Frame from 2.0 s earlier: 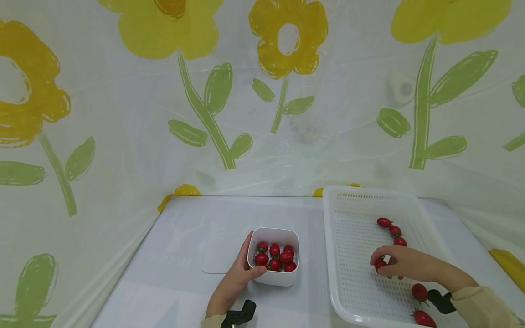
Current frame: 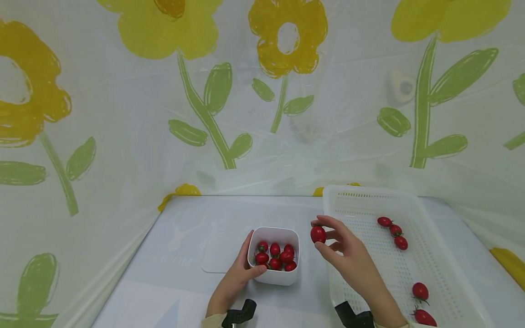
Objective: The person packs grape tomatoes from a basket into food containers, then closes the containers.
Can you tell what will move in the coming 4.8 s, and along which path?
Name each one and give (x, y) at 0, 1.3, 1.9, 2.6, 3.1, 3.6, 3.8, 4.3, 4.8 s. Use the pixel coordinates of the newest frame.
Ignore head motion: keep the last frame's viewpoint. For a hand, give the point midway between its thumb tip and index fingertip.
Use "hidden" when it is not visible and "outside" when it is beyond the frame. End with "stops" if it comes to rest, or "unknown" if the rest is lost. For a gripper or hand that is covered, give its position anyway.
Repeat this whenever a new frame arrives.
red grape tomato: (318, 234) (280, 246) stops
right hand: (314, 233) (275, 245) (279, 247) (284, 245) (279, 246) (284, 249) (294, 248) (326, 237) (351, 244)

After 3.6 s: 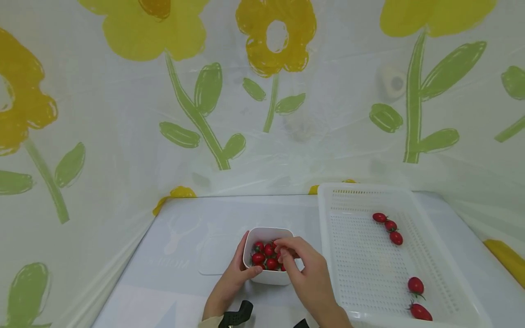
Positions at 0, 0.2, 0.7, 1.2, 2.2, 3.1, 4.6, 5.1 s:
red grape tomato: (420, 312) (420, 312) (420, 312) (420, 312) (420, 312) (406, 310) (361, 246) (341, 231)
right hand: (278, 249) (288, 248) (319, 236) (344, 241) (397, 270) (398, 303) (361, 248) (344, 230)

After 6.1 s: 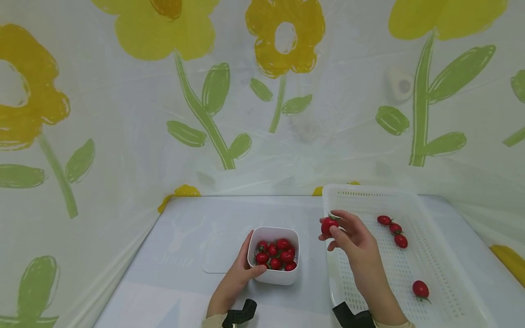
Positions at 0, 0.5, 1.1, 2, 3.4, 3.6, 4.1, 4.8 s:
red grape tomato: (329, 227) (313, 229) (285, 239) (282, 245) (271, 252) stops
right hand: (332, 221) (313, 225) (282, 238) (278, 244) (278, 243) (283, 242) (317, 239) (348, 245)

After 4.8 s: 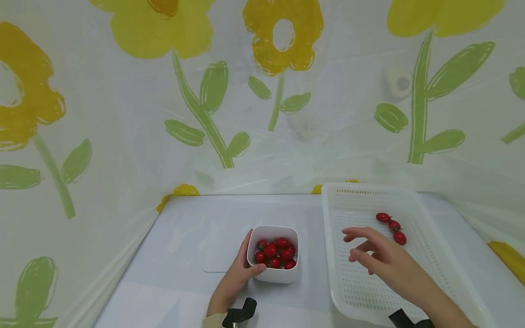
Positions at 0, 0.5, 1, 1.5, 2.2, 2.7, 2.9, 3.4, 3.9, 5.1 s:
red grape tomato: (420, 286) (420, 286) (420, 286) (420, 286) (402, 279) (393, 274) (384, 262) (361, 238) (337, 239) (295, 236)
right hand: (347, 244) (380, 259) (401, 271) (398, 283) (399, 286) (389, 283) (379, 270) (357, 246) (333, 243) (289, 237)

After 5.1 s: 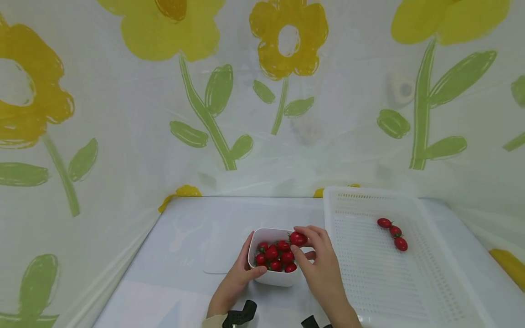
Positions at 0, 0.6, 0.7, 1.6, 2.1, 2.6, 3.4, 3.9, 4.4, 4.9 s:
red grape tomato: (298, 239) (284, 248) (282, 250) (284, 254) hidden hidden (286, 256) stops
right hand: (291, 240) (278, 250) (277, 251) (277, 252) (277, 249) (284, 252) (326, 239) (353, 235) (380, 238) (391, 243)

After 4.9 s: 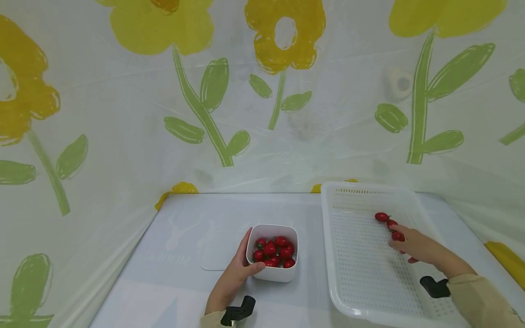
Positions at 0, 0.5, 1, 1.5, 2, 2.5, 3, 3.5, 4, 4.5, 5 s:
red grape tomato: (398, 236) (388, 236) (378, 244) (375, 237) (368, 227) (358, 230) (341, 234) (323, 235) (312, 232) (302, 233) (288, 239)
right hand: (390, 238) (383, 240) (372, 252) (369, 244) (362, 227) (352, 232) (335, 236) (316, 236) (305, 231) (297, 233) (282, 240)

